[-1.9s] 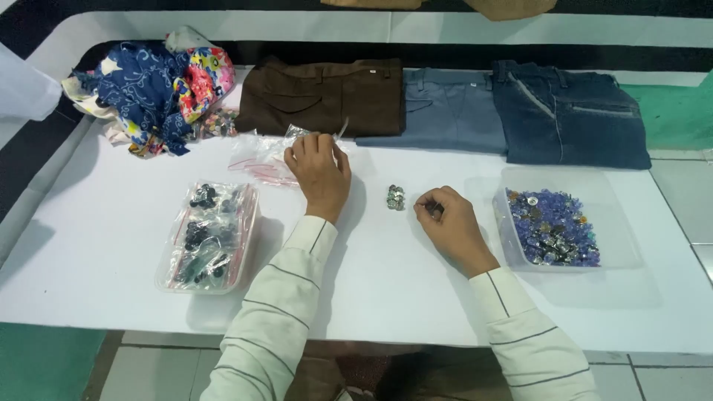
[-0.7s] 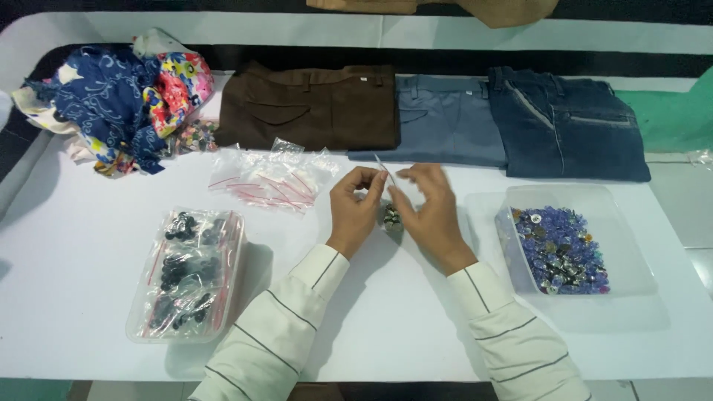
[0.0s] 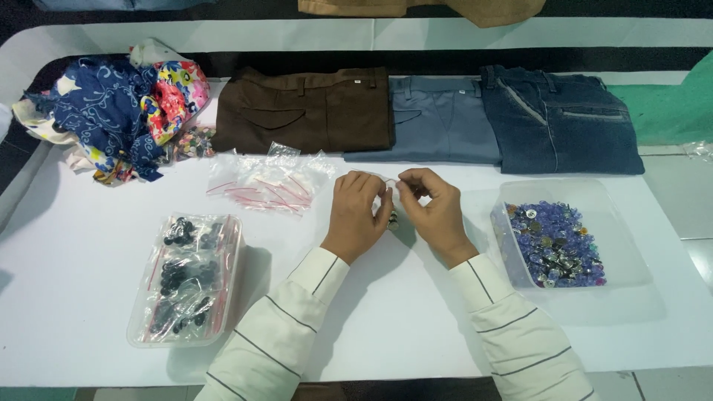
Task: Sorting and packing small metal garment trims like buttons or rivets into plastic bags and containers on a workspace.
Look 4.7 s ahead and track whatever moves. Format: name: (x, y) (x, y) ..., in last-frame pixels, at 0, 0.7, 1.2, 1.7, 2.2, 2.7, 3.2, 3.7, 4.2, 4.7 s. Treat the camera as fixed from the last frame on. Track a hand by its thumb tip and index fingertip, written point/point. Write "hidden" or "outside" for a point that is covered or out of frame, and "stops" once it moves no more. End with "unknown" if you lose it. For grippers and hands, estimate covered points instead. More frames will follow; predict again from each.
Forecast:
small clear zip bag with red seal: (392, 186) (378, 194) (384, 192) (365, 183) (365, 186) (374, 192) (350, 175) (361, 181) (369, 187) (348, 175)
left hand: (389, 190)/(385, 198) (379, 196)/(373, 207) (391, 211)/(391, 167) (382, 193)/(371, 166) (382, 198)/(371, 169) (393, 202)/(378, 178) (373, 176)/(354, 161) (383, 186)/(365, 172) (387, 195)/(373, 171) (369, 173)/(345, 155)
right hand: (401, 185)/(399, 178) (385, 194)/(378, 193) (395, 189)/(396, 180) (410, 207)/(383, 186) (399, 208)/(386, 204) (400, 177)/(397, 172) (408, 217)/(379, 200) (397, 216)/(386, 212) (409, 178)/(403, 170) (398, 192)/(395, 180)

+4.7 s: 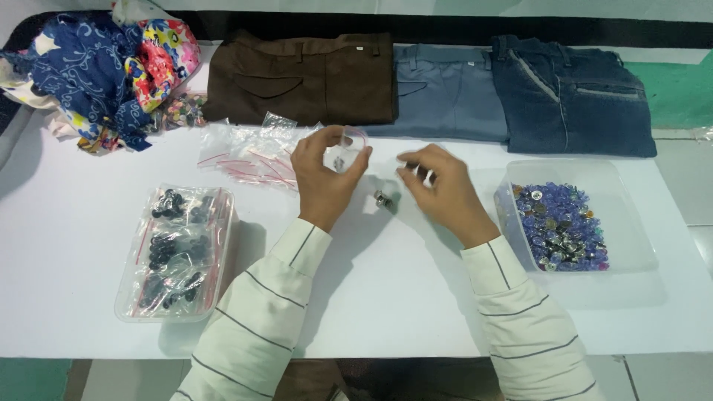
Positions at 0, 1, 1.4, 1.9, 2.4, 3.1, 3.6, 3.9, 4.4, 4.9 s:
small clear zip bag with red seal: (346, 151) (355, 159) (373, 168) (349, 155) (357, 160) (379, 173) (397, 179) (405, 174) (379, 179) (386, 177)
bunch of silver metal buttons: (382, 198) (382, 198) (381, 197) (381, 196) (387, 195) (371, 179) (392, 186) (405, 190) (384, 198) (386, 201)
left hand: (369, 150)/(344, 129) (378, 161)/(357, 140) (391, 175)/(376, 148) (372, 153)/(347, 134) (382, 164)/(361, 140) (401, 181)/(385, 151) (408, 194)/(405, 160) (392, 172)/(393, 151) (373, 175)/(369, 158) (374, 175)/(373, 153)
right hand: (400, 170)/(397, 158) (399, 195)/(393, 188) (409, 154)/(406, 150) (372, 208)/(376, 184) (390, 200)/(386, 196) (403, 160)/(395, 156) (408, 170)/(402, 155) (411, 160)/(405, 152) (382, 190)/(385, 187) (386, 193)/(402, 153)

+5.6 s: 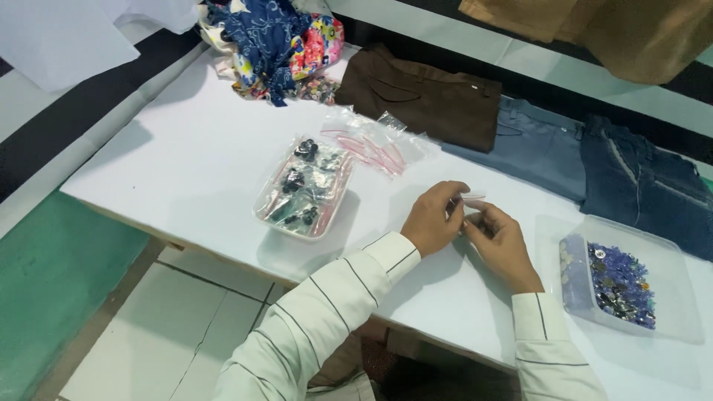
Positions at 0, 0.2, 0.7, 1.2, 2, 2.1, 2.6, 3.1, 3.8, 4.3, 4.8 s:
small clear zip bag with red seal: (469, 208) (459, 215) (356, 224) (300, 214) (297, 209) (297, 209) (297, 209) (297, 209) hidden hidden hidden
bunch of silver metal buttons: (467, 224) (457, 228) (368, 226) (307, 215) (302, 214) (301, 214) (301, 214) (301, 214) hidden hidden hidden
left hand: (460, 206)/(466, 191) (450, 210)/(454, 199) (328, 208)/(328, 207) (270, 207)/(268, 209) (319, 219)/(316, 207) (378, 232)/(377, 220) (480, 279)/(479, 250) (597, 286)/(614, 289) (588, 240)/(615, 243) (592, 262)/(598, 271) (591, 251)/(607, 262)
right hand: (460, 225)/(463, 204) (451, 234)/(449, 222) (374, 218)/(376, 195) (310, 207)/(318, 193) (371, 210)/(372, 197) (403, 213)/(403, 201) (497, 269)/(500, 253) (637, 323)/(629, 314) (677, 268)/(643, 245) (652, 292)/(636, 276) (607, 278)/(595, 256)

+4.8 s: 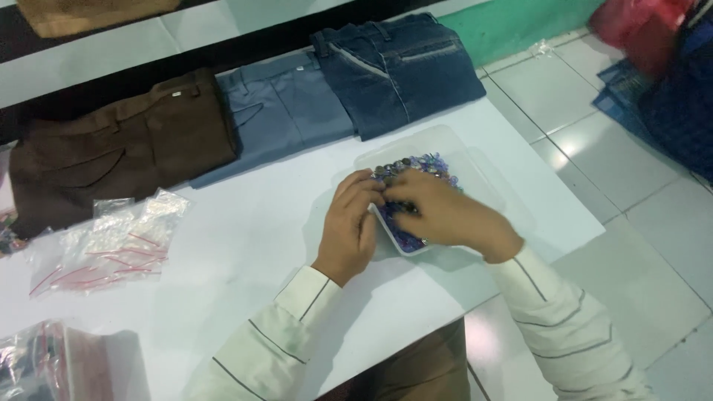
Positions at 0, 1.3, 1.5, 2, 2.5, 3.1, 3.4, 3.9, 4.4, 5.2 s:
shiny silver button: hidden hidden hidden (420, 184) (409, 189) (387, 176) (383, 186) (376, 186) (375, 189) (231, 236)
small silver button: hidden hidden hidden hidden hidden hidden hidden (413, 172) (391, 187) (238, 234)
left hand: (362, 208)/(381, 206) (364, 206)/(383, 208) (366, 207)/(384, 206) (390, 194)/(404, 178) (404, 192)/(404, 182) (385, 184)/(388, 185) (381, 188)/(380, 188) (377, 189)/(378, 188) (370, 193)/(372, 189) (229, 242)/(231, 231)
right hand: (395, 217)/(379, 198) (433, 180)/(426, 168) (412, 190)/(400, 181) (421, 177)/(402, 166) (409, 185)/(393, 166) (398, 175)/(390, 162) (432, 167)/(428, 156) (416, 177)/(412, 169) (396, 194)/(390, 182) (244, 242)/(236, 235)

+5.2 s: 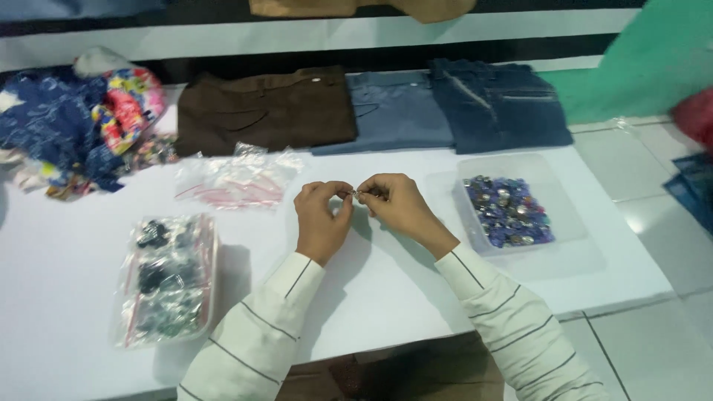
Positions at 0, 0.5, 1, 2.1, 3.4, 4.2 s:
left hand: (348, 199)/(352, 191) (338, 204)/(342, 196) (343, 210)/(348, 199) (470, 198)/(491, 191) (493, 193)/(500, 187) (503, 194)/(506, 191)
right hand: (364, 201)/(357, 194) (355, 197)/(351, 193) (369, 211)/(366, 203) (530, 185)/(526, 178) (517, 211)/(507, 203) (527, 202)/(520, 197)

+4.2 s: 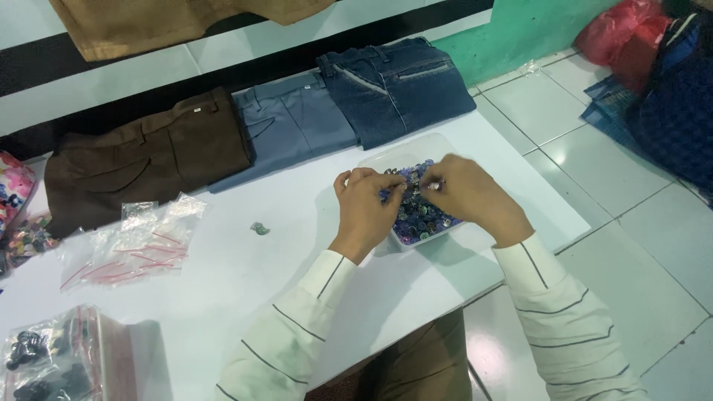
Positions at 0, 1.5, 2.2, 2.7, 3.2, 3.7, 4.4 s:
small metal button: (403, 183) (335, 195) (240, 239) (248, 239) (244, 239) (248, 236) hidden
round silver button: (435, 185) (338, 201) (234, 243) (238, 243) (242, 240) (246, 236) hidden
left hand: (401, 188)/(405, 183) (337, 198)/(340, 189) (242, 246)/(245, 237) (247, 246)/(249, 238) (245, 242)/(235, 227) (249, 243)/(247, 236) (272, 250)/(277, 237)
right hand: (427, 189)/(422, 184) (350, 198)/(342, 195) (253, 238)/(247, 238) (255, 238)/(250, 238) (260, 238)/(255, 235) (262, 242)/(258, 229) (295, 265)/(288, 247)

